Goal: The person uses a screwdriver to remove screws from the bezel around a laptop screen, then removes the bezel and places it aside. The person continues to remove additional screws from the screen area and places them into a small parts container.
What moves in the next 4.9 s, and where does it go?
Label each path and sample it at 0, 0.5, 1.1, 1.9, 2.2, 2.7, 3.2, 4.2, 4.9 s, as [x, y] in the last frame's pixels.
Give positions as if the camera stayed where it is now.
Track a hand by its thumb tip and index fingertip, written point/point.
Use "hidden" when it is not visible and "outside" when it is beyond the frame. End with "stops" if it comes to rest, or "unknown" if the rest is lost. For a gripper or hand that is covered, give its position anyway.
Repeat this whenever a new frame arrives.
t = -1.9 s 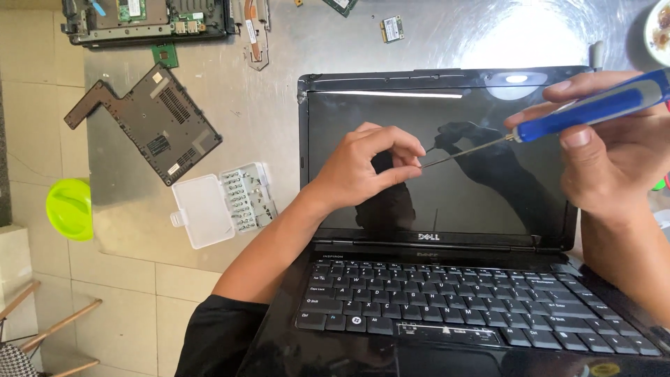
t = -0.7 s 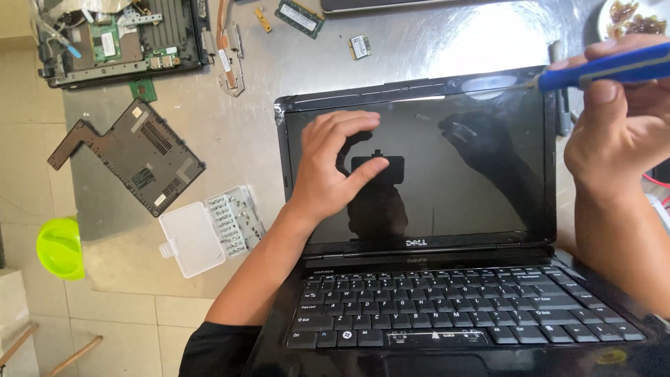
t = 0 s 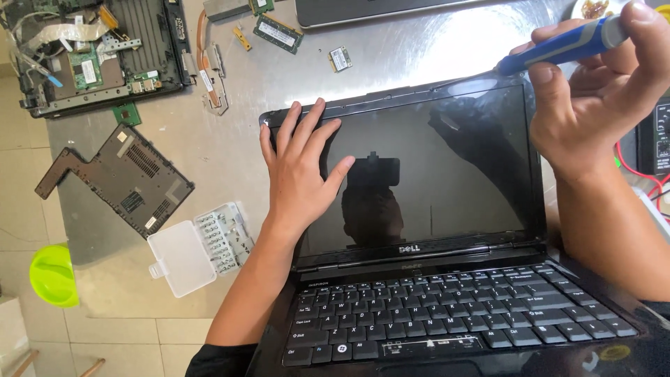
blue and gray screwdriver: [534, 57] [571, 49] [655, 21] [653, 18] [667, 19] outside outside outside [665, 18]
left hand: [349, 156]/[339, 124] [348, 152]/[343, 130] [405, 95]/[414, 85] [423, 63]/[434, 82] [438, 65]/[445, 71] [443, 78]/[459, 60] [443, 85]/[463, 68] [439, 82]/[453, 51] [453, 87]/[450, 78]
right hand: [540, 56]/[624, 21] [592, 48]/[626, 20] outside outside outside outside outside outside outside

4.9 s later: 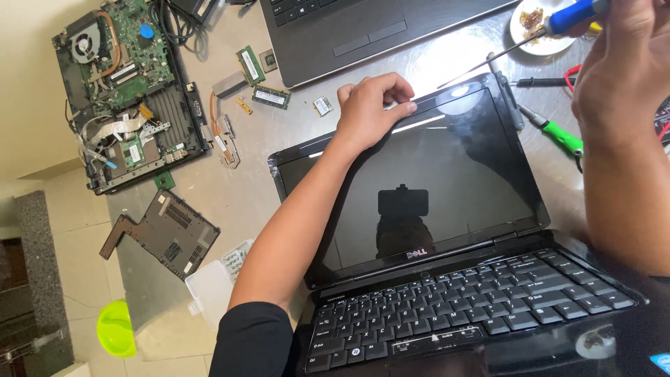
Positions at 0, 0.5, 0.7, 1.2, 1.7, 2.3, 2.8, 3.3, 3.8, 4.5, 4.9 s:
blue and gray screwdriver: [563, 21] [501, 50] [493, 55] [483, 62] [483, 62] [446, 45] [438, 52] [435, 53] [440, 58] [432, 51] [442, 55]
right hand: outside [493, 58]/[551, 17] [485, 59]/[538, 20] [473, 69]/[523, 31] [475, 70]/[525, 30] [425, 65]/[459, 7] [423, 63]/[448, 20] [454, 29]/[450, 20] [436, 51]/[460, 34] [447, 32]/[448, 29] [429, 47]/[466, 35]

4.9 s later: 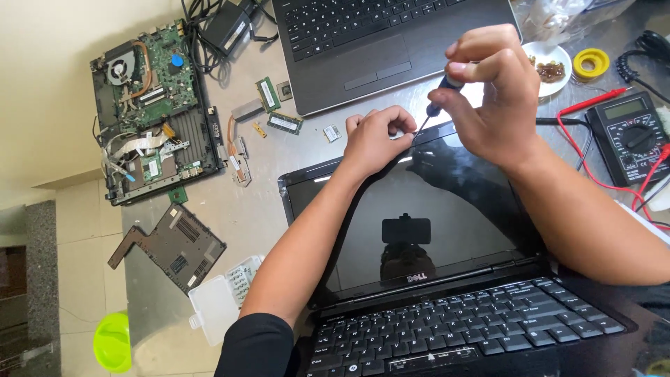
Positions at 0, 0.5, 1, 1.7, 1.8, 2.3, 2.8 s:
right hand: [432, 87]/[464, 79] [444, 67]/[468, 82] [436, 120]/[453, 81] [447, 76]/[441, 74] [437, 74]/[445, 72] [442, 86]/[458, 72] [440, 71]/[456, 74]

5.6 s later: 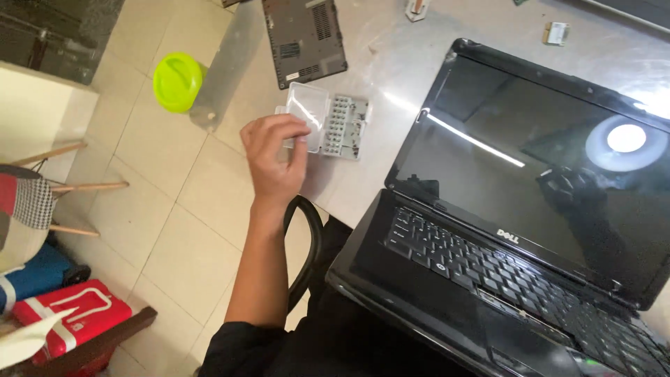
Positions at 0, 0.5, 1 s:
left hand: [304, 132]/[310, 132] [338, 127]/[333, 126] [333, 101]/[332, 115]

